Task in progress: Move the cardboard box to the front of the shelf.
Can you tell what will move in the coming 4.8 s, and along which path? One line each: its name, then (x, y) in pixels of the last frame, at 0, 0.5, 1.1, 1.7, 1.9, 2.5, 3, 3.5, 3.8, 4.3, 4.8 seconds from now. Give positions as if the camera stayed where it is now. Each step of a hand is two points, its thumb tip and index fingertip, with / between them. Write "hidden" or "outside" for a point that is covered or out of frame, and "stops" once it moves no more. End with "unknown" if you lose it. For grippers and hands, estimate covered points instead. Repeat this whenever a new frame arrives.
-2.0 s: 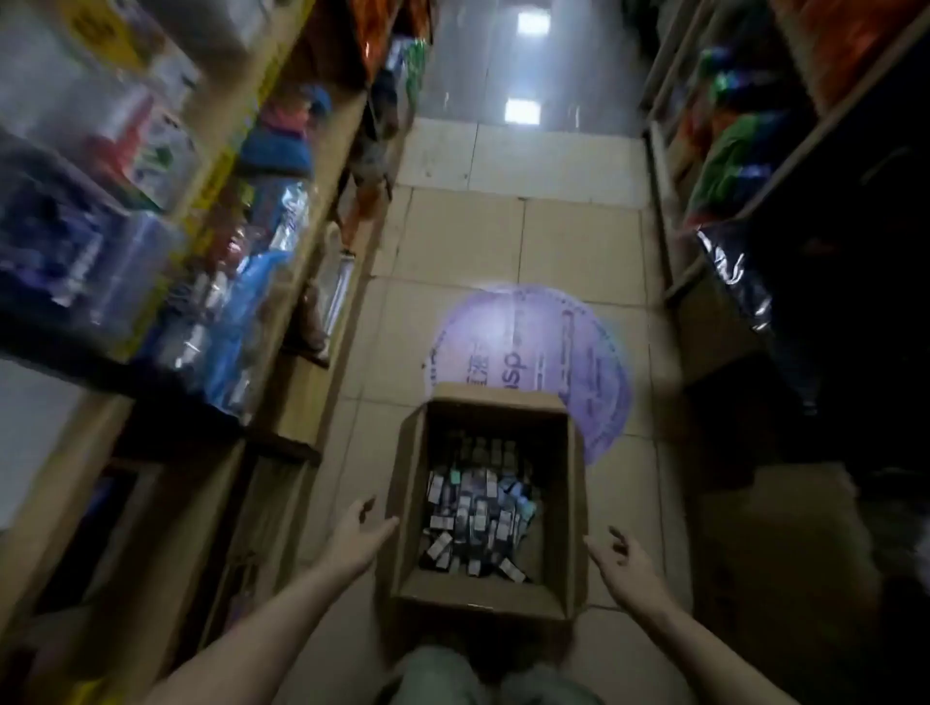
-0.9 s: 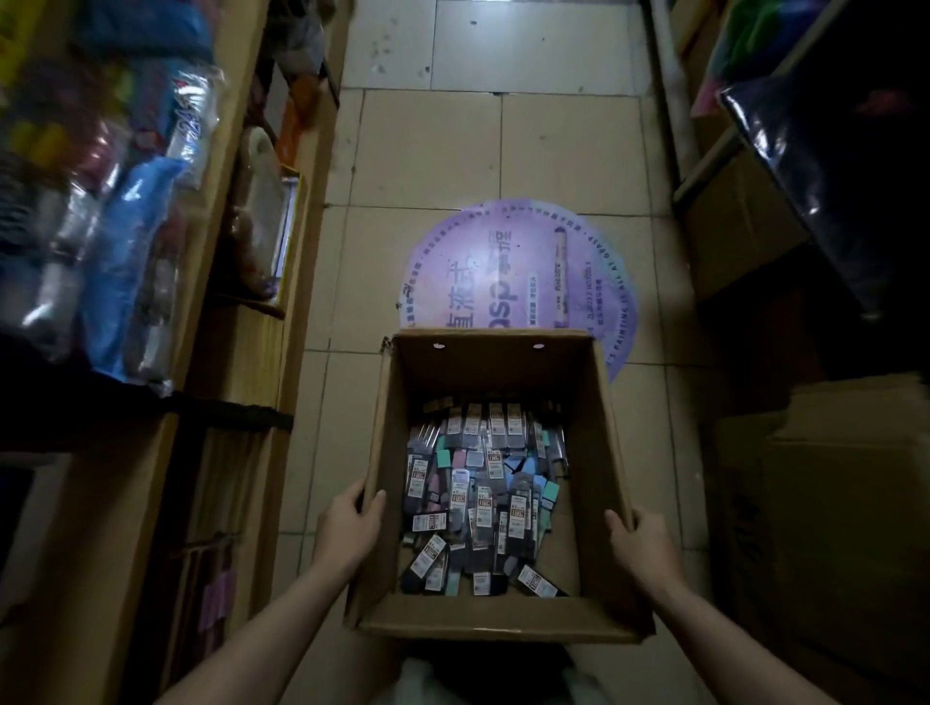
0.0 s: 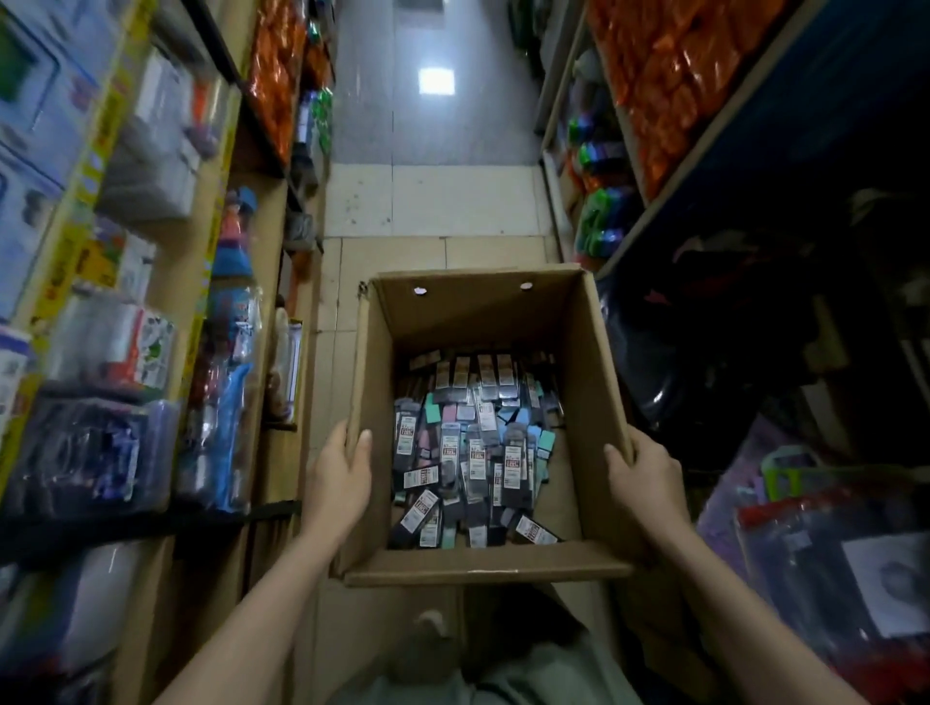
open cardboard box: (482, 429) (466, 182) outside outside outside outside outside outside outside outside outside
left hand: (366, 431)/(342, 414) (357, 169)/(344, 171) outside outside outside outside outside outside outside outside outside
right hand: (606, 445)/(605, 432) (568, 185)/(575, 184) outside outside outside outside outside outside outside outside outside

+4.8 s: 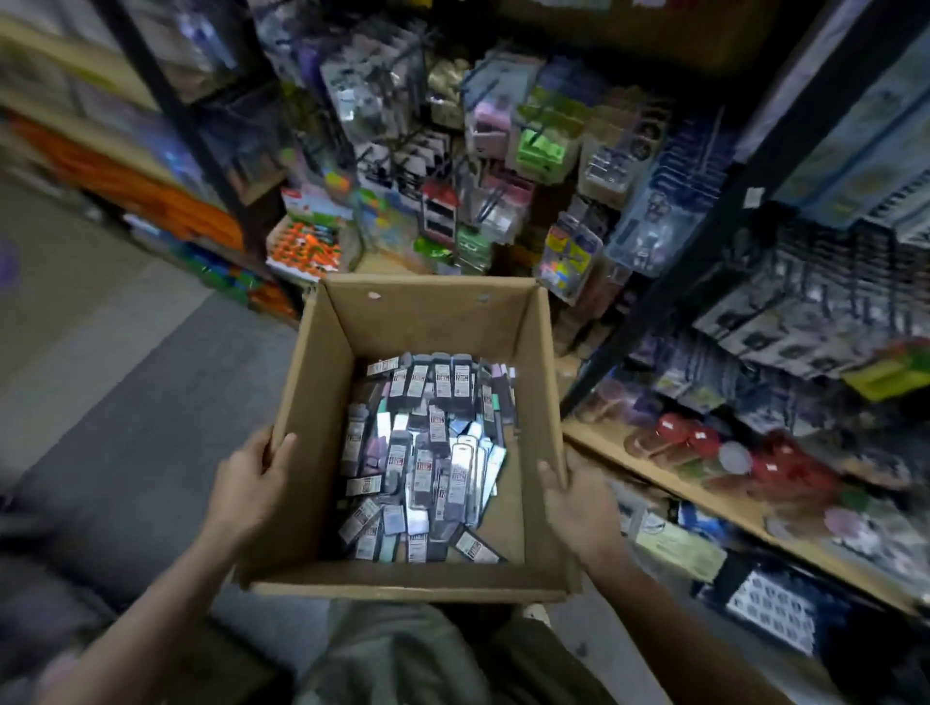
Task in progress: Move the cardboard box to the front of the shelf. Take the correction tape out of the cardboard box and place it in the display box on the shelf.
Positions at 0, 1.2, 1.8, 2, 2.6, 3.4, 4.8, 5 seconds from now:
open cardboard box: (421, 439) (332, 439) (362, 459) (367, 466) (370, 474) stops
pair of grey labelled cases: hidden hidden hidden hidden hidden (368, 484) (357, 455) (358, 433)
left hand: (291, 434)/(291, 438) (277, 483)/(271, 484) (323, 495)/(319, 496) (329, 503)/(323, 503) (376, 501)/(367, 490) (363, 476)/(367, 472) (360, 455)/(352, 449) (359, 431)/(352, 423)
right hand: (544, 460)/(542, 455) (396, 418)/(402, 421) (406, 428)/(406, 426) (411, 433)/(412, 425) (390, 475)/(384, 454) (385, 462)/(381, 456) (379, 437)/(372, 432) (378, 421)/(373, 418)

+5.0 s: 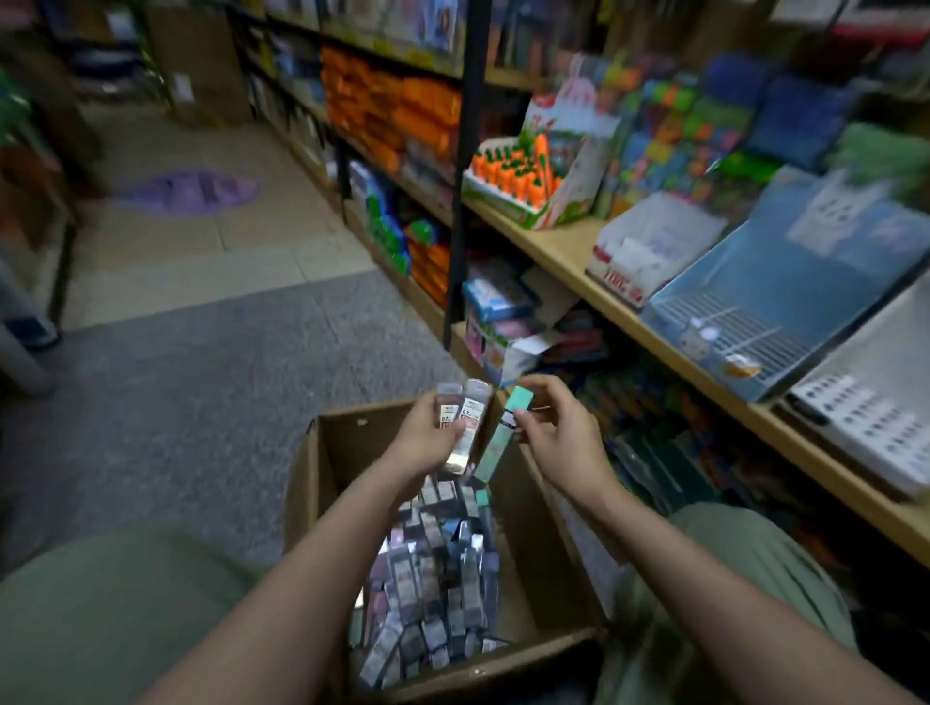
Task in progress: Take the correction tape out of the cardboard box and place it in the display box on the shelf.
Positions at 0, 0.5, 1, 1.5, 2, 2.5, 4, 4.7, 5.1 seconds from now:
mint green slim case: (501, 435) (524, 391) (739, 272) (743, 257) (731, 262) stops
pair of grey labelled cases: (461, 423) (494, 380) (579, 334) (609, 332) (601, 335) (610, 329) (662, 204) (651, 228) (647, 228)
left hand: (465, 419)/(461, 400) (500, 375)/(498, 347) (582, 332)/(583, 314) (611, 329)/(612, 312) (601, 334)/(604, 310) (611, 323)/(610, 303) (639, 247)/(612, 228) (632, 249)/(618, 226) (629, 255)/(592, 241)
right hand: (515, 414)/(514, 392) (530, 357)/(525, 332) (762, 245)/(775, 223) (762, 236)/(769, 217) (757, 257)/(753, 221) (706, 266)/(710, 239) (675, 170)/(685, 171) (655, 208)/(666, 198) (666, 193)/(663, 172)

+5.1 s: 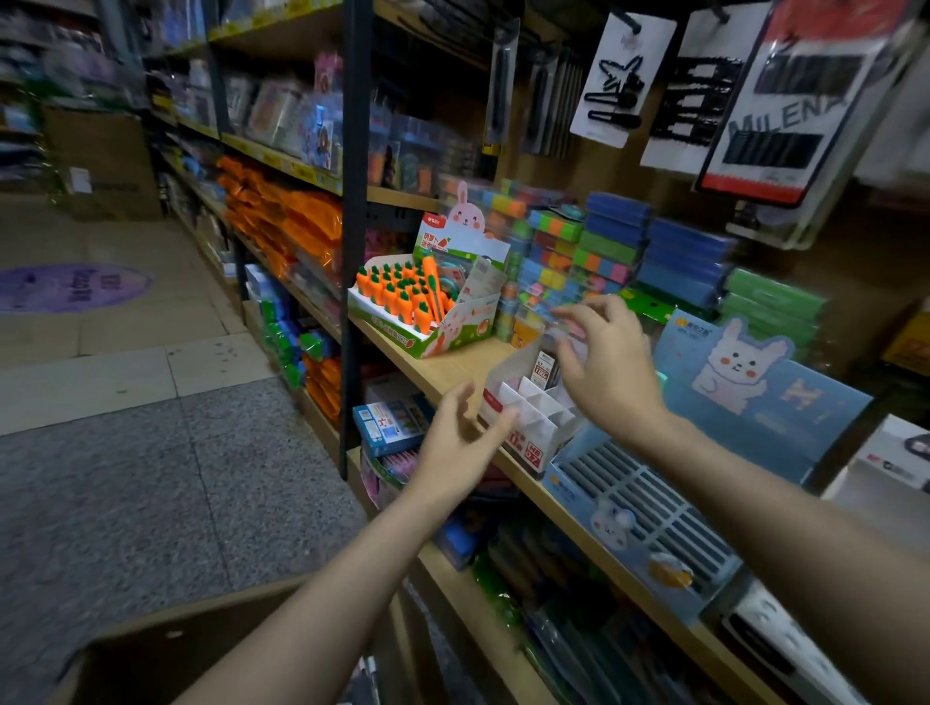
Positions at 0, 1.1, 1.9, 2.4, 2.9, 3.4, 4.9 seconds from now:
blue-capped slim case: hidden hidden outside (417, 524) (686, 411) (687, 431) (682, 426)
grey labelled case: hidden outside outside (363, 514) (434, 494) (453, 506) (566, 340)
left hand: (519, 411)/(481, 382) outside (287, 691)/(317, 681) (424, 556)/(409, 533) (446, 510)/(452, 457) (463, 519)/(469, 474) (527, 408)/(478, 371)
right hand: (557, 334)/(552, 308) outside (298, 645)/(301, 614) (411, 509)/(422, 453) (682, 393)/(681, 349) (692, 419)/(696, 386) (592, 298)/(601, 283)

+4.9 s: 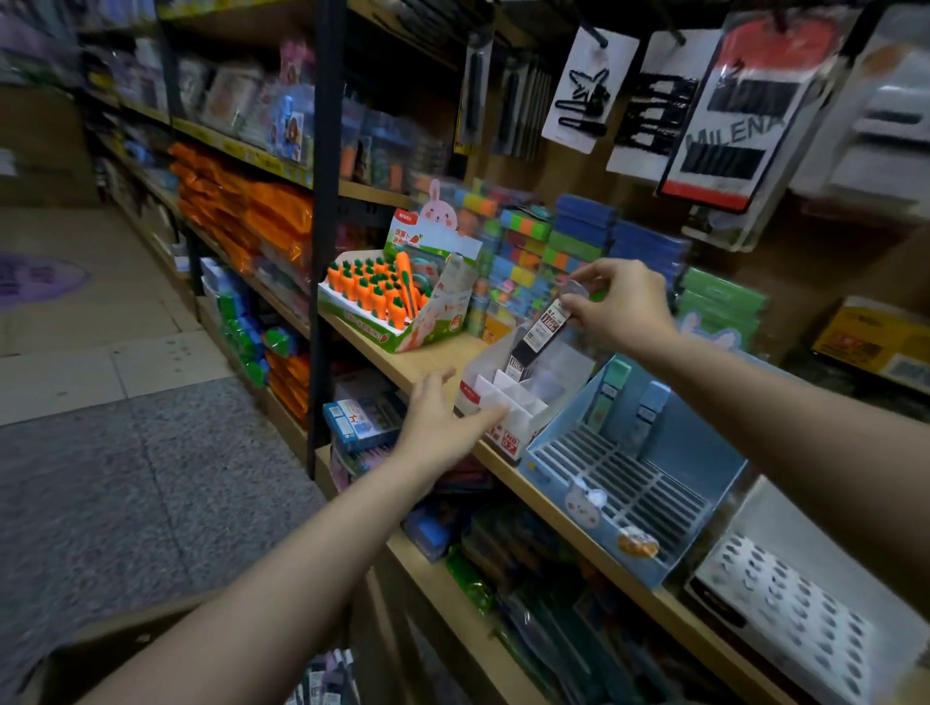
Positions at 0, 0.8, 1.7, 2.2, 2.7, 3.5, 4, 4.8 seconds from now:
grey labelled case: (541, 333) (512, 360) stops
mint green slim case: hidden hidden hidden hidden outside outside (360, 587) (663, 413)
grey labelled case: hidden hidden outside outside outside outside (321, 543) (467, 503)
left hand: (504, 398)/(456, 364) (488, 394)/(453, 364) outside outside outside outside (341, 537)/(343, 485) (489, 505)/(476, 417)
right hand: (564, 293)/(572, 280) (517, 325)/(527, 302) outside/(304, 678) outside/(300, 698) outside/(293, 680) outside/(285, 692) (375, 537)/(391, 506) (665, 384)/(688, 357)

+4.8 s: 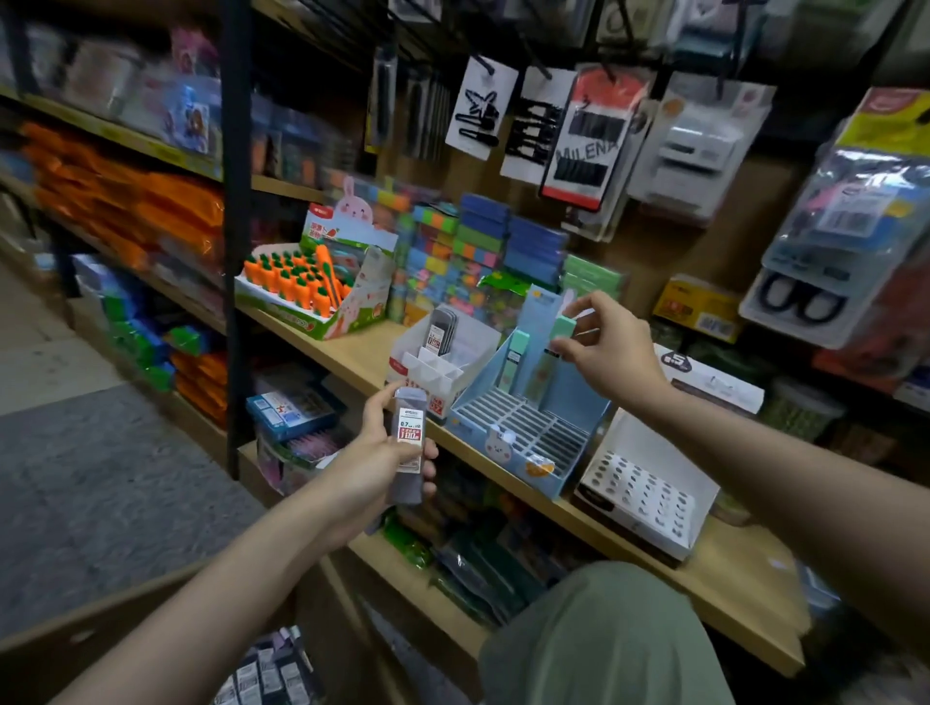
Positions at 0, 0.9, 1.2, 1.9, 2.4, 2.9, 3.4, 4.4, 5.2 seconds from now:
mint green slim case: (549, 359) (522, 363) (522, 364) (520, 361) (520, 361) (520, 361) (520, 361) hidden hidden
grey labelled case: (408, 443) (394, 428) (389, 430) (389, 419) (452, 304) (441, 325) (439, 332) hidden hidden
grey labelled case: (234, 670) (234, 670) (234, 670) (234, 670) (234, 670) (234, 670) (234, 670) (234, 670) (260, 701)
left hand: (426, 448)/(409, 378) (410, 440)/(391, 379) (408, 442)/(386, 379) (394, 435)/(392, 403) (411, 389)/(385, 372) (443, 363)/(394, 333) (436, 361)/(390, 332) outside outside
right hand: (552, 341)/(566, 319) (526, 342)/(540, 330) (530, 345)/(541, 331) (404, 374)/(410, 366) (466, 268)/(469, 262) (441, 297)/(445, 293) (454, 310)/(451, 288) (255, 704)/(257, 681) outside

